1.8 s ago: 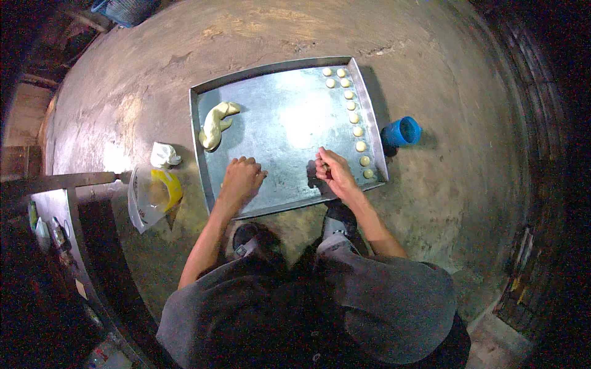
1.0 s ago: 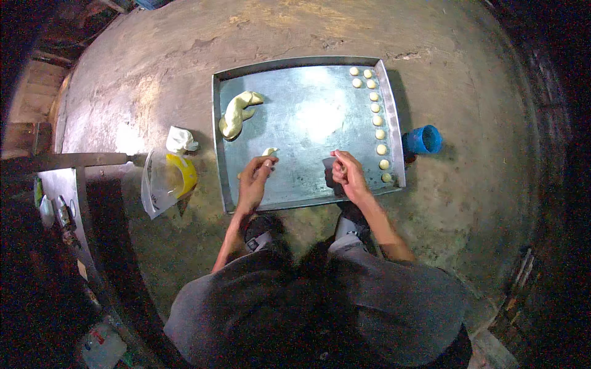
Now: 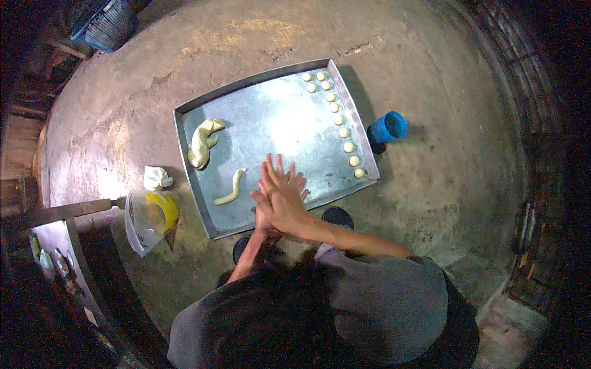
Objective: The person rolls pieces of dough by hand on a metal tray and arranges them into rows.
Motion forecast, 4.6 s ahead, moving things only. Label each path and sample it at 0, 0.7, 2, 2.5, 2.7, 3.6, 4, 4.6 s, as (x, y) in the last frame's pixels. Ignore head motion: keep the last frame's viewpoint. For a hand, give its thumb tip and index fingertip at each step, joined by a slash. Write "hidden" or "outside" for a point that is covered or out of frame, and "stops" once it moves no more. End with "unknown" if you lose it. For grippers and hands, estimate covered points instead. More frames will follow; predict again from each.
left hand: (248, 184)/(280, 169) (257, 183)/(294, 168) (253, 183)/(288, 170) (252, 184)/(286, 170) (252, 186)/(286, 167) (255, 177)/(289, 168) (263, 181)/(291, 172) (254, 175)/(293, 167)
right hand: (253, 202)/(264, 171) (243, 228)/(242, 191) (263, 205)/(280, 170) (247, 215)/(263, 168) (252, 220)/(267, 174) (247, 239)/(254, 187) (259, 228)/(264, 184) (251, 194)/(261, 145)

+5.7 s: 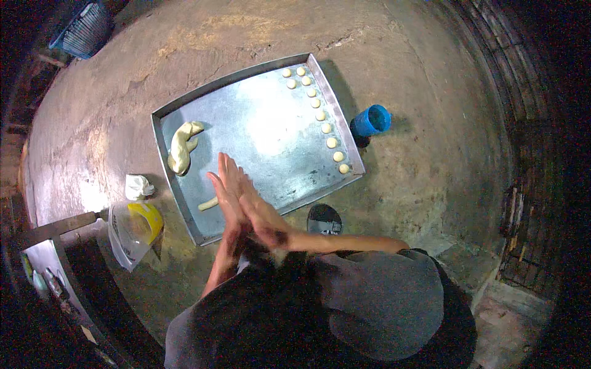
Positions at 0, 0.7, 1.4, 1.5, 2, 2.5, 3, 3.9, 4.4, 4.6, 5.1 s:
left hand: (212, 174)/(227, 155) (274, 178)/(262, 146) (209, 144)/(228, 125) (217, 121)/(250, 112) (340, 57)/(343, 56) (287, 73)/(311, 45) (205, 94)/(230, 50) (225, 102)/(273, 62) (229, 109)/(272, 62) (204, 111)/(251, 57) (214, 98)/(273, 59)
right hand: (241, 199)/(236, 176) (268, 157)/(245, 164) (235, 203)/(230, 148) (230, 183)/(229, 121) (370, 88)/(374, 48) (301, 79)/(305, 24) (218, 145)/(220, 72) (231, 111)/(254, 57) (215, 98)/(239, 48) (214, 154)/(229, 85) (226, 96)/(263, 39)

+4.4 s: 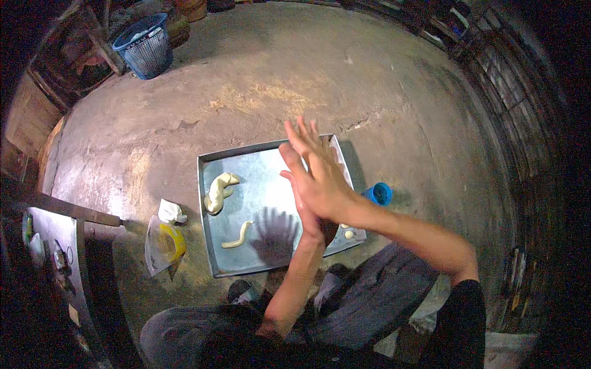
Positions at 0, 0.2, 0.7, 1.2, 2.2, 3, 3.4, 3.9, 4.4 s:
left hand: (274, 173)/(307, 144) (258, 171)/(294, 138) (270, 165)/(309, 143) (255, 170)/(305, 135) (258, 176)/(305, 143) (252, 174)/(296, 139) unknown
right hand: (274, 166)/(290, 132) (265, 201)/(279, 157) (282, 167)/(306, 130) (246, 226)/(267, 149) (262, 216)/(286, 146) (265, 206)/(270, 151) (263, 207)/(274, 155) (265, 178)/(287, 129) (263, 176)/(291, 127)

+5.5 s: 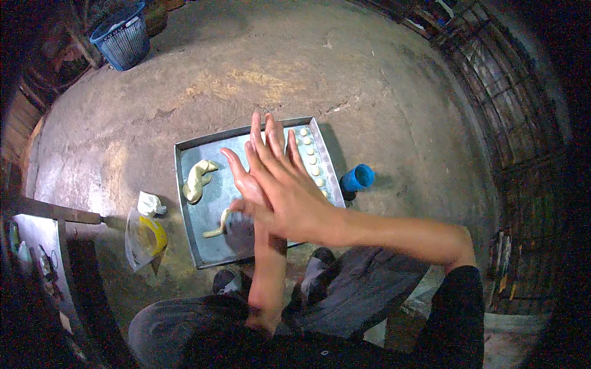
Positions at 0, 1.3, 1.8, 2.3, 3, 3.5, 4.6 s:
right hand: (232, 207)/(252, 134) (232, 174)/(249, 112) (236, 189)/(250, 120) (276, 147)/(263, 112) (235, 212)/(225, 155) (259, 181)/(272, 135) (244, 187)/(252, 142)

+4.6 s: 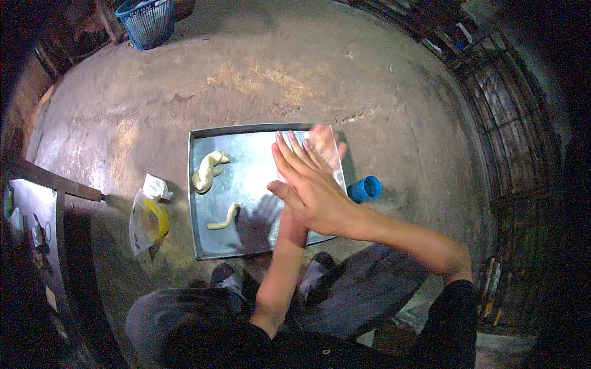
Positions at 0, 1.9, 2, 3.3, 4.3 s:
left hand: (279, 143)/(314, 125) (283, 140)/(316, 117) (280, 142)/(314, 117) (287, 156)/(334, 128) (272, 141)/(317, 120)
right hand: (275, 182)/(284, 140) (260, 202)/(270, 141) (269, 197)/(281, 140) (273, 196)/(302, 113) (291, 176)/(310, 127)

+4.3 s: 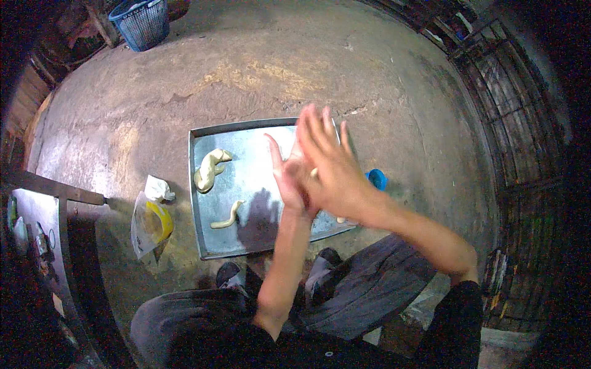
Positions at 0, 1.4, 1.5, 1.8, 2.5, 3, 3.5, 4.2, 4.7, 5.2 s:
left hand: (259, 137)/(306, 111) (289, 138)/(317, 113) (276, 136)/(311, 108) (259, 145)/(308, 110) (279, 149)/(311, 117) (261, 151)/(299, 117) (263, 150)/(299, 120) (276, 147)/(317, 122) (256, 147)/(297, 117) (266, 145)/(306, 117)
right hand: (279, 174)/(298, 119) (254, 198)/(269, 124) (266, 207)/(278, 135) (256, 206)/(281, 125) (254, 184)/(281, 112) (248, 209)/(265, 130) (255, 204)/(275, 132) (251, 184)/(262, 124) (249, 208)/(258, 143) (262, 198)/(281, 128)

